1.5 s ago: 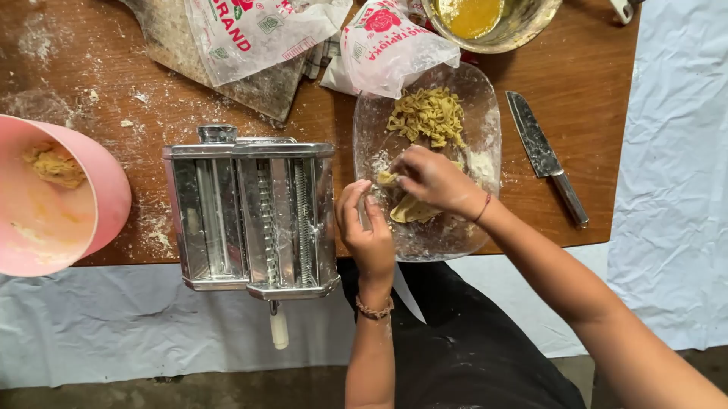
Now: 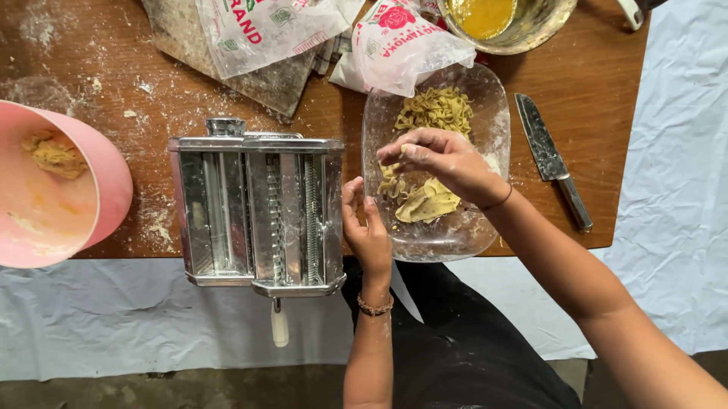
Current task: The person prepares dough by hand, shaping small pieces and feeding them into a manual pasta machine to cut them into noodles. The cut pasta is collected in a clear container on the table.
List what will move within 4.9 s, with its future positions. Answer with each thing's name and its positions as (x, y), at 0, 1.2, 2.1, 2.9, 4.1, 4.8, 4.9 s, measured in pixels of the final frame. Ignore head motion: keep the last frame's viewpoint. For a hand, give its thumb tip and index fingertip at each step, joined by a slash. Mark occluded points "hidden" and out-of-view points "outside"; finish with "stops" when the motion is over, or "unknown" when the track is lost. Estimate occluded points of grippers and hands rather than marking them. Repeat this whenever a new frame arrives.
small bunch of yellow noodle strips: (394, 173) (405, 164) (395, 167) (417, 147) (399, 174) stops
left hand: (366, 197)/(354, 182) (369, 199)/(359, 182) (393, 183)/(378, 166) (406, 189)/(402, 175) (400, 177)/(396, 177) (405, 184)/(400, 183) (402, 186)/(400, 182)
right hand: (402, 150)/(389, 152) (400, 153)/(391, 154) (406, 157)/(402, 150) (425, 136)/(420, 130) (406, 168)/(402, 159) (405, 169)/(405, 164) (407, 166)/(408, 161)

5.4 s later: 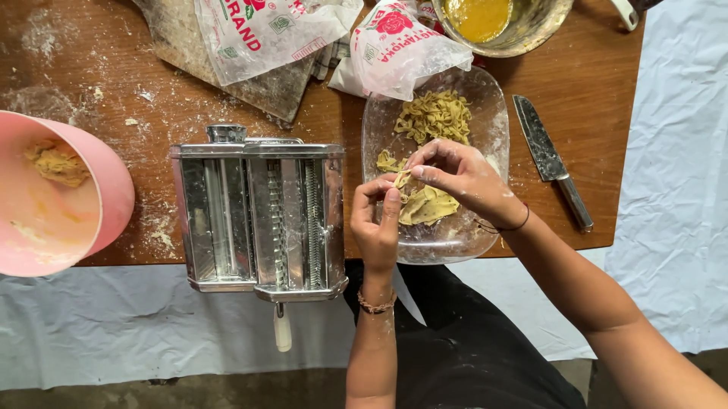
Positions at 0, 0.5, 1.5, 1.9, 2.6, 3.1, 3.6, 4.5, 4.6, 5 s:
small bunch of yellow noodle strips: (402, 180) (408, 179) (386, 162) (382, 172) (388, 164) (400, 173) (421, 154) (398, 185) (398, 185) (406, 184)
left hand: (394, 188)/(393, 185) (392, 190)/(393, 182) (372, 211)/(367, 195) (388, 255)/(372, 211) (364, 234)/(359, 213) (361, 233)/(360, 213) (364, 229)/(361, 213) (389, 191)/(387, 185) (388, 190)/(385, 186) (393, 191)/(389, 178)
right hand: (410, 175)/(410, 170) (417, 161)/(410, 161) (402, 150)/(395, 147) (388, 176)/(384, 171) (387, 170)/(384, 162) (399, 165)/(394, 164) (423, 140)/(419, 133) (427, 169)/(420, 157) (430, 174)/(419, 163) (435, 176)/(425, 168)

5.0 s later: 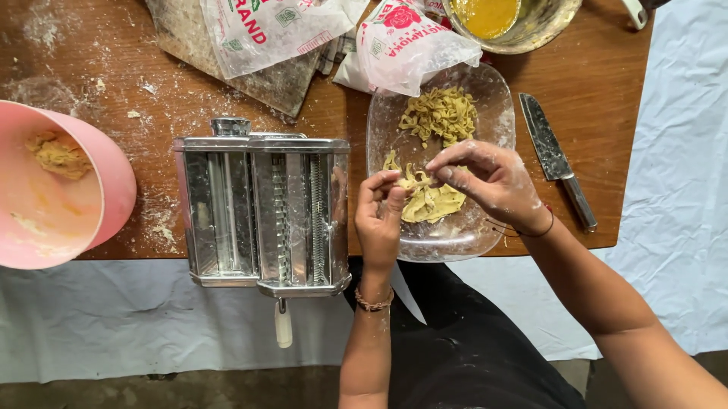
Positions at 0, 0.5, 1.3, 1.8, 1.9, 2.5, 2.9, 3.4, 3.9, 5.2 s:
small bunch of yellow noodle strips: (412, 181) (419, 184) (411, 182) (430, 169) (432, 162) (430, 176) (421, 173) (412, 178) (400, 178) (394, 155)
left hand: (398, 188)/(394, 174) (418, 196)/(414, 182) (405, 191)/(392, 175) (412, 191)/(415, 181) (418, 187)/(410, 168) (421, 184)/(419, 172) (409, 185)/(408, 167) (389, 188)/(394, 171) (357, 216)/(351, 201) (364, 217)/(358, 208)
right hand: (441, 173)/(431, 165) (453, 147)/(440, 145) (423, 182)/(412, 173) (445, 152)/(435, 147) (440, 155)/(432, 149) (436, 176)/(422, 168) (448, 169)/(445, 162) (435, 177)/(434, 171) (414, 180)/(413, 177) (395, 169)/(394, 163)

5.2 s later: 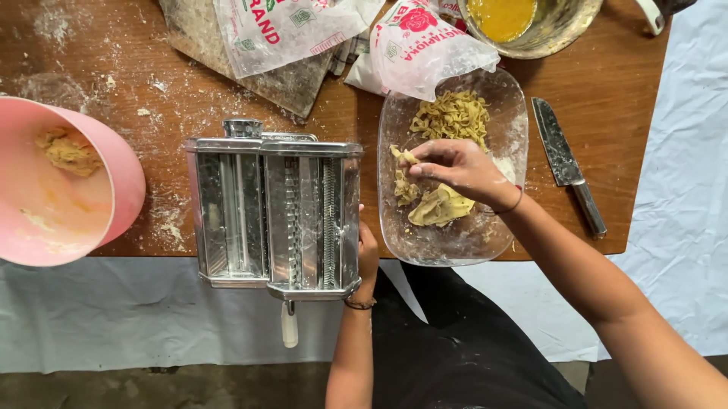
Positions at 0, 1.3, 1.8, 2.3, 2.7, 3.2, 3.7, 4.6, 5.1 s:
small bunch of yellow noodle strips: (405, 158) (409, 198) (410, 193) (406, 193) (404, 185) (405, 187) (406, 189) (392, 180) (397, 186)
left hand: (370, 217)/(364, 207) (402, 198)/(398, 190) (413, 202)/(401, 187) (409, 199)/(399, 184) (390, 202)/(377, 181) (375, 218)/(370, 198) (373, 223)/(373, 202) (384, 213)/(387, 197) (383, 208)/(394, 199)
right hand: (404, 170)/(402, 164) (416, 207)/(408, 193) (417, 206)/(408, 201) (423, 184)/(413, 180) (414, 169)/(395, 168) (405, 192)/(396, 181) (418, 177)/(398, 174) (410, 199)/(390, 170) (401, 196)/(393, 188)

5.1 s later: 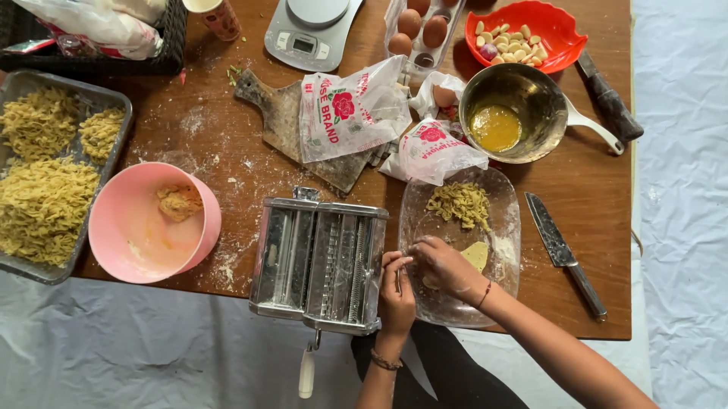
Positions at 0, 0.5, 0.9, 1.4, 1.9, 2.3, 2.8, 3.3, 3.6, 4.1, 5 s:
right hand: (418, 264)/(412, 256) (423, 249)/(412, 242) (434, 273)/(418, 248) (428, 274)/(417, 256) (425, 280)/(419, 276) (430, 280)/(428, 279) (433, 271)/(424, 268) (415, 273)/(408, 237) (421, 248)/(413, 249) (433, 219)/(427, 210) (423, 258)/(414, 230)

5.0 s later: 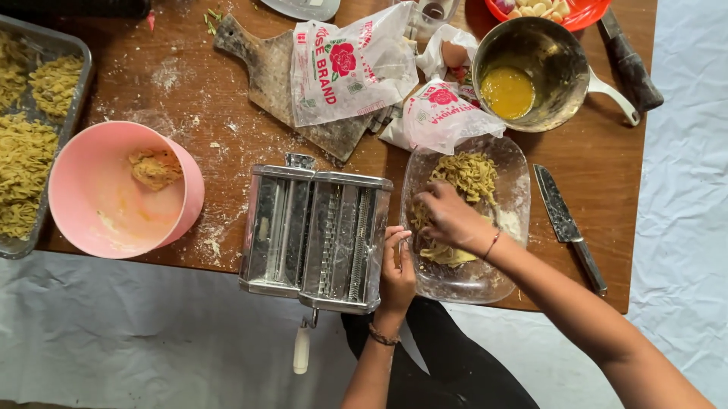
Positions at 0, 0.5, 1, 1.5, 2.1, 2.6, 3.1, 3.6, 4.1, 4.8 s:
small bunch of yellow noodle strips: (421, 216) (426, 213) (421, 219) (417, 225) (420, 209) (419, 212) (418, 217) (444, 197) (476, 168) (476, 168)
right hand: (424, 233)/(415, 204) (446, 204)/(424, 189) (425, 219)/(419, 214) (427, 230)/(424, 219) (427, 214)/(425, 197) (430, 210)/(419, 198) (420, 241)/(412, 224) (453, 188)/(433, 187) (493, 171)/(490, 156) (415, 236)/(415, 227)

